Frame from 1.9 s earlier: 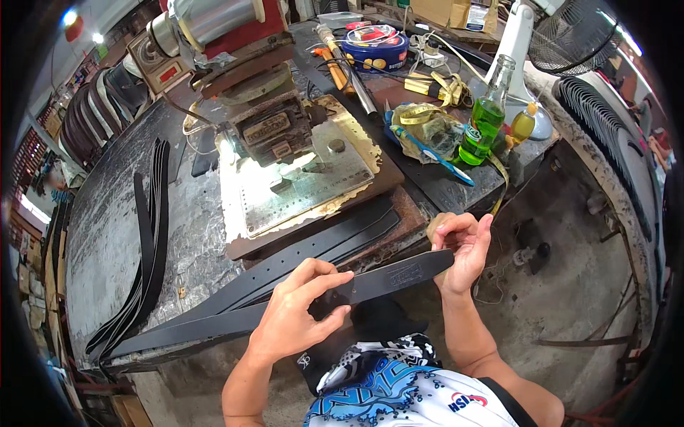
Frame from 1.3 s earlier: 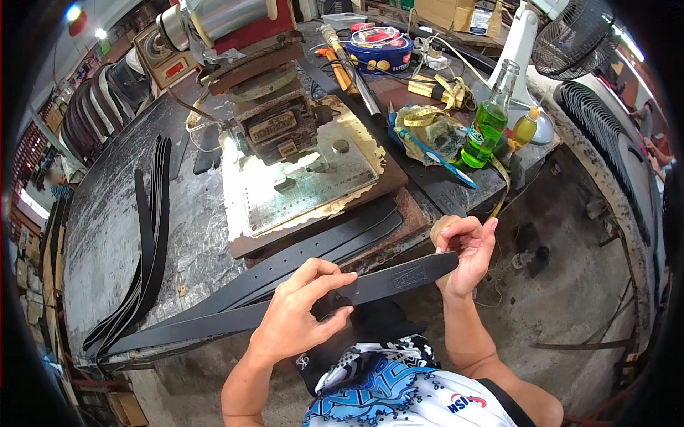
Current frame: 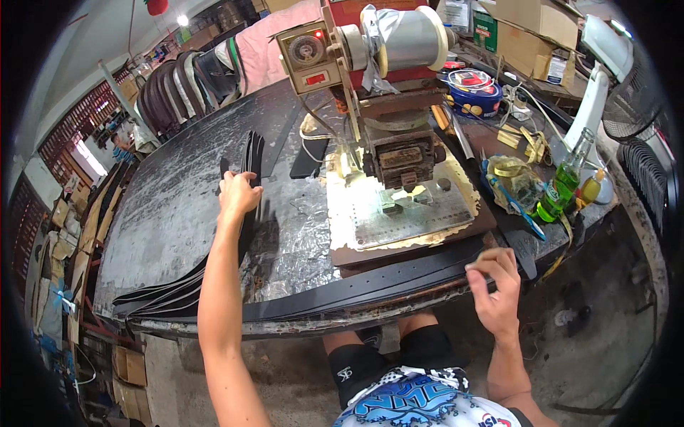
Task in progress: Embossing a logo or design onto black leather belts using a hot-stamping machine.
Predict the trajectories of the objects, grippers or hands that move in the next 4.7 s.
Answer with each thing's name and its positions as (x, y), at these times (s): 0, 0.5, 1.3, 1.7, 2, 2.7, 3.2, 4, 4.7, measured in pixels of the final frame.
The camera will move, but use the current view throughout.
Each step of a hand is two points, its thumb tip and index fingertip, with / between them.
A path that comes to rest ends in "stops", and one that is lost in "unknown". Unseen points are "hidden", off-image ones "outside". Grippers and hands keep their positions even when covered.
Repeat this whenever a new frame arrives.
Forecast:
black leather belt: (251, 222) (268, 231) stops
black leather belt: (326, 295) (313, 305) (287, 305) (289, 303) (310, 286) (307, 264) (292, 239) (280, 259) (291, 279)
left hand: (257, 189)/(251, 177) (369, 302)/(368, 277) (348, 299)/(336, 284) (322, 317)/(302, 297) (358, 287)/(361, 255) (374, 252)/(371, 225) (352, 218)/(357, 199) (354, 218)/(368, 198) (358, 225)/(371, 205)
right hand: (470, 272)/(474, 268) (466, 272)/(474, 251) (506, 243)/(506, 236) (495, 239)/(492, 235) (460, 255)/(461, 225) (442, 229)/(455, 207) (442, 216)/(449, 202) (398, 265)/(404, 234) (398, 276)/(401, 236)

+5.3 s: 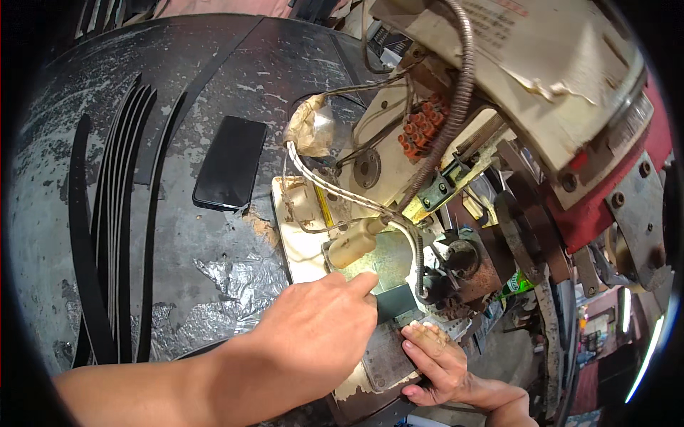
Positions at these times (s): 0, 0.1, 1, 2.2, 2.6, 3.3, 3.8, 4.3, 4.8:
black leather belt: (208, 348) (212, 348) (237, 359) (238, 359) (239, 360) (239, 359) (241, 359) (226, 345) (227, 341)
left hand: (352, 333)/(354, 310) (358, 332)/(361, 310) (363, 335)/(353, 334) (372, 330)/(363, 326) (371, 339)/(358, 339) (368, 332)/(360, 329) (358, 331)/(355, 324) (353, 329)/(353, 317) (350, 331)/(351, 316)
right hand: (396, 387)/(404, 343) (398, 387)/(406, 343) (404, 393)/(410, 348) (405, 394)/(411, 347) (405, 394)/(411, 347) (406, 393)/(409, 349) (405, 393)/(410, 349) (402, 392)/(410, 345) (442, 357)/(446, 325)

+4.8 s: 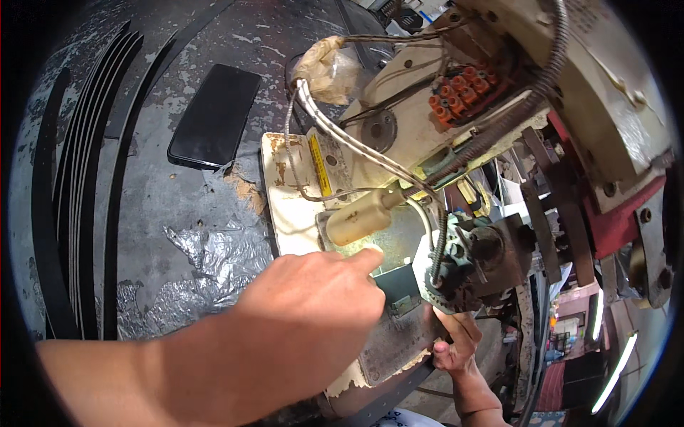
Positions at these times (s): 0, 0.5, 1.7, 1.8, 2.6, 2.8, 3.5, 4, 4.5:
black leather belt: (203, 321) (222, 346) (231, 360) (231, 361) (230, 359) (230, 360) (231, 361) (230, 356) (202, 332)
left hand: (346, 317)/(347, 300) (367, 308)/(365, 311) (377, 335)/(360, 338) (378, 333)/(361, 338) (365, 336)/(349, 328) (378, 333)/(359, 333) (385, 320)/(367, 323) (359, 332)/(345, 328) (352, 319)/(348, 303)
right hand: (433, 346)/(436, 312) (437, 347)/(442, 312) (441, 343)/(439, 319) (441, 345)/(439, 321) (439, 347)/(436, 321) (442, 344)/(435, 321) (445, 341)/(439, 324) (446, 339)/(440, 322) (433, 332)/(434, 317)

